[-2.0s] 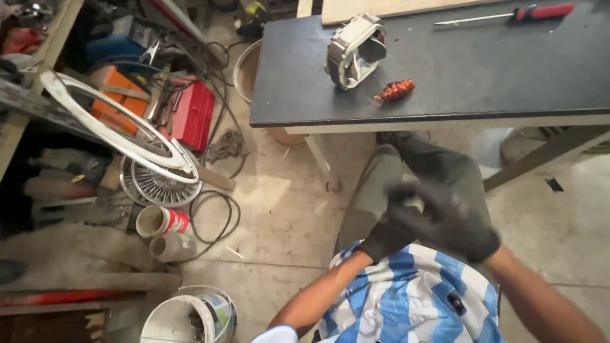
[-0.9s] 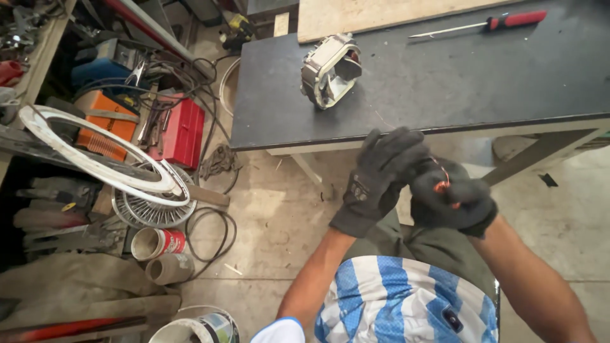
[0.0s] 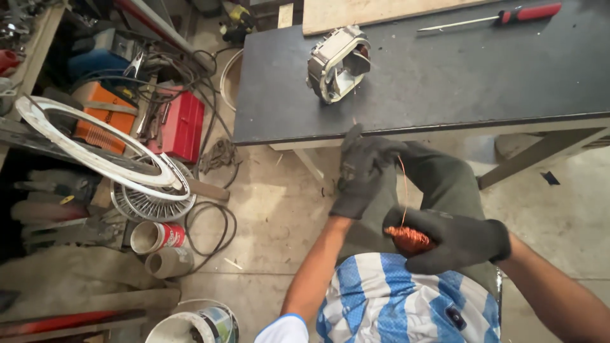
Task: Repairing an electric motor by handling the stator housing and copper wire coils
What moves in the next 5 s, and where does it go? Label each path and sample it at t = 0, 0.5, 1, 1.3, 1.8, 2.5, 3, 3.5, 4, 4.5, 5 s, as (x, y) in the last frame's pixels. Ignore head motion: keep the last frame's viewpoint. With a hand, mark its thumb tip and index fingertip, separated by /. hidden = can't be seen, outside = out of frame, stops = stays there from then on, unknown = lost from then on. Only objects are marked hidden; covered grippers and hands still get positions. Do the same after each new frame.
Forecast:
wound copper wire bundle: (410, 237) (406, 219) (420, 159) (397, 194) (397, 152) (405, 113) (400, 119) (380, 128) (391, 152) (399, 172) (396, 193)
left hand: (381, 159)/(402, 147) (412, 196)/(420, 191) (399, 193)/(403, 185) (385, 176)/(406, 168) (382, 172)/(388, 166) (392, 148)/(393, 129) (380, 136)/(386, 131) (346, 124)/(374, 136) (373, 164)/(390, 141) (312, 167)/(318, 160) (401, 210)/(402, 172)
right hand: (416, 268)/(393, 236) (415, 210)/(378, 199) (425, 178)/(433, 151) (420, 200)/(397, 182) (404, 172)/(404, 148) (396, 124)/(410, 111) (402, 130)/(407, 121) (390, 130)/(383, 147) (386, 162)/(372, 117) (413, 133)/(408, 126) (419, 137)/(412, 119)

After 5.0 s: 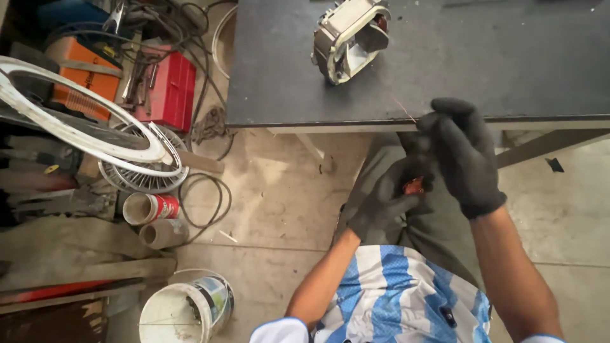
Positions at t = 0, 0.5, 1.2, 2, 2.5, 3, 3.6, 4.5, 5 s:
metal and white plastic motor stator: (350, 40) (350, 40) (350, 40) (350, 40) (350, 40) (350, 40) (350, 40) (350, 40) (373, 41)
wound copper wire bundle: (414, 187) (431, 190) (467, 142) (456, 120) (422, 149) (441, 93) (414, 130) (434, 96) (440, 103)
left hand: (415, 203)/(420, 162) (426, 191)/(426, 162) (450, 135)/(457, 117) (464, 134)/(454, 119) (432, 107)/(421, 113) (436, 103)/(434, 108) (410, 104)/(399, 104) (411, 110)/(410, 87) (385, 44)/(358, 21)
right hand: (446, 126)/(440, 105) (436, 207)/(433, 176) (480, 158)/(467, 167) (459, 129)/(452, 121) (446, 153)/(427, 130) (437, 103)/(445, 90) (443, 135)/(409, 114) (411, 111)/(422, 91) (417, 100)/(430, 94)

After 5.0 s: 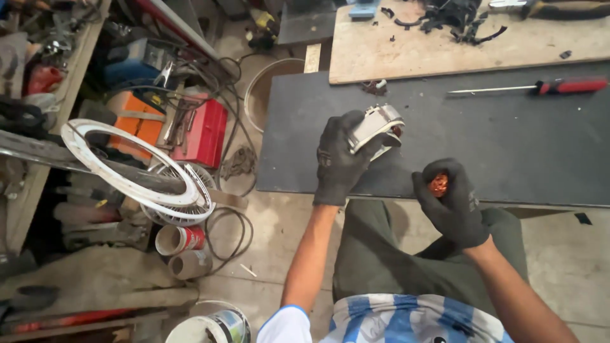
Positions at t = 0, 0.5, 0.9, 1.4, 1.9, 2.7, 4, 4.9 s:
metal and white plastic motor stator: (375, 131) (381, 141) (384, 145) stops
wound copper wire bundle: (438, 185) (434, 197) (442, 202) (429, 193) (426, 197) (381, 285) (472, 290) hidden
left hand: (384, 138)/(360, 115) (391, 139)/(363, 124) (391, 149)/(365, 130) (388, 158)/(363, 132) (365, 155)/(369, 125) (383, 172)/(374, 126) (379, 175)/(344, 120) (377, 179)/(358, 111)
right hand: (417, 179)/(429, 175) (414, 195)/(424, 209) (417, 193)/(424, 197) (428, 198)/(425, 187) (419, 197)/(412, 182) (378, 290)/(374, 276) (456, 294)/(448, 277) unknown

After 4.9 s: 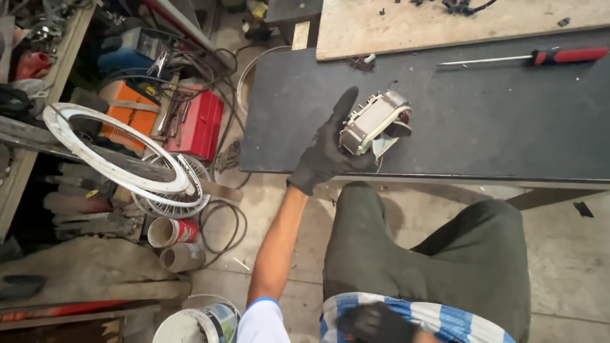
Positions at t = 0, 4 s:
metal and white plastic motor stator: (376, 126) (335, 103)
left hand: (369, 157)/(351, 88) (375, 286)/(382, 272)

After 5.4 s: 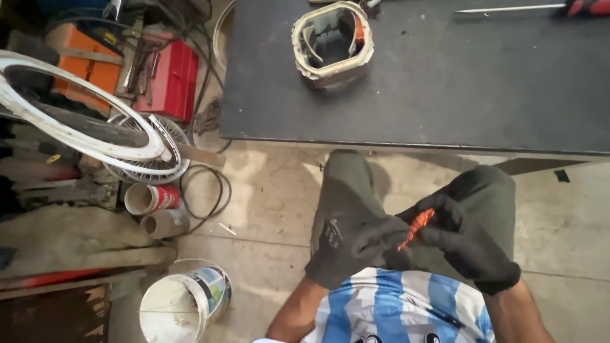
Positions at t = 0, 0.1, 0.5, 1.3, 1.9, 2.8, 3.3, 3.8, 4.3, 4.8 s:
wound copper wire bundle: (417, 226) (408, 251) (420, 217) (412, 194) (418, 186) (404, 215) (391, 151) (392, 138) (400, 117) (408, 108)
left hand: (391, 245)/(404, 228) (397, 232)/(406, 218) (404, 221)/(410, 206) (402, 222)/(401, 215) (412, 227)/(409, 220) (385, 168)/(399, 163) (364, 120)/(349, 75) (372, 140)/(391, 133) (368, 134)/(388, 101) (383, 111)/(401, 92)
right hand: (424, 239)/(416, 216) (419, 262)/(409, 238) (425, 234)/(432, 214) (423, 214)/(434, 205) (436, 209)/(447, 197) (433, 219)/(432, 206) (415, 157)/(412, 146) (424, 155)/(420, 147) (418, 133)/(429, 101) (410, 144)/(439, 100)

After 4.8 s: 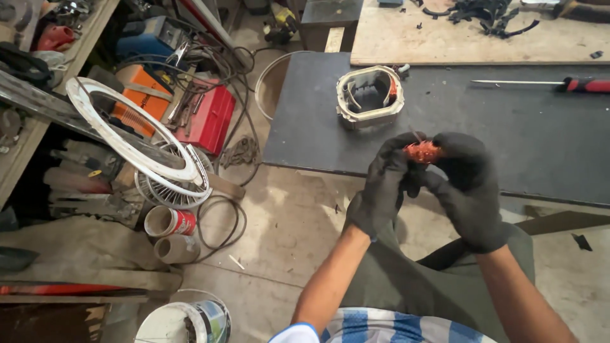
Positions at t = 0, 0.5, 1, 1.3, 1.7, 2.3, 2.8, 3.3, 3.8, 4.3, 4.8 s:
metal and white plastic motor stator: (370, 96) (370, 96) (370, 96) (370, 96) (375, 97) (395, 121) (395, 130) (391, 131) stops
wound copper wire bundle: (423, 152) (427, 156) (423, 152) (432, 144) (439, 144) (449, 183) (423, 170) (434, 162) (417, 156) (401, 150) (510, 246)
left hand: (401, 153)/(417, 139) (403, 157)/(407, 143) (417, 157)/(402, 145) (410, 167)/(402, 153) (371, 82)/(336, 69) (395, 137)/(377, 113) (397, 146)/(372, 106) (385, 150)/(374, 101) (367, 100)/(371, 89) (367, 116)/(374, 101) (365, 137)/(370, 117)
right hand: (424, 182)/(449, 147) (426, 167)/(435, 132) (445, 149)/(418, 134) (413, 139)/(421, 126) (454, 124)/(442, 136) (419, 172)/(434, 158) (402, 172)/(403, 162) (420, 165)/(424, 161) (397, 154)/(402, 148) (391, 159)/(397, 149) (481, 246)/(478, 231)

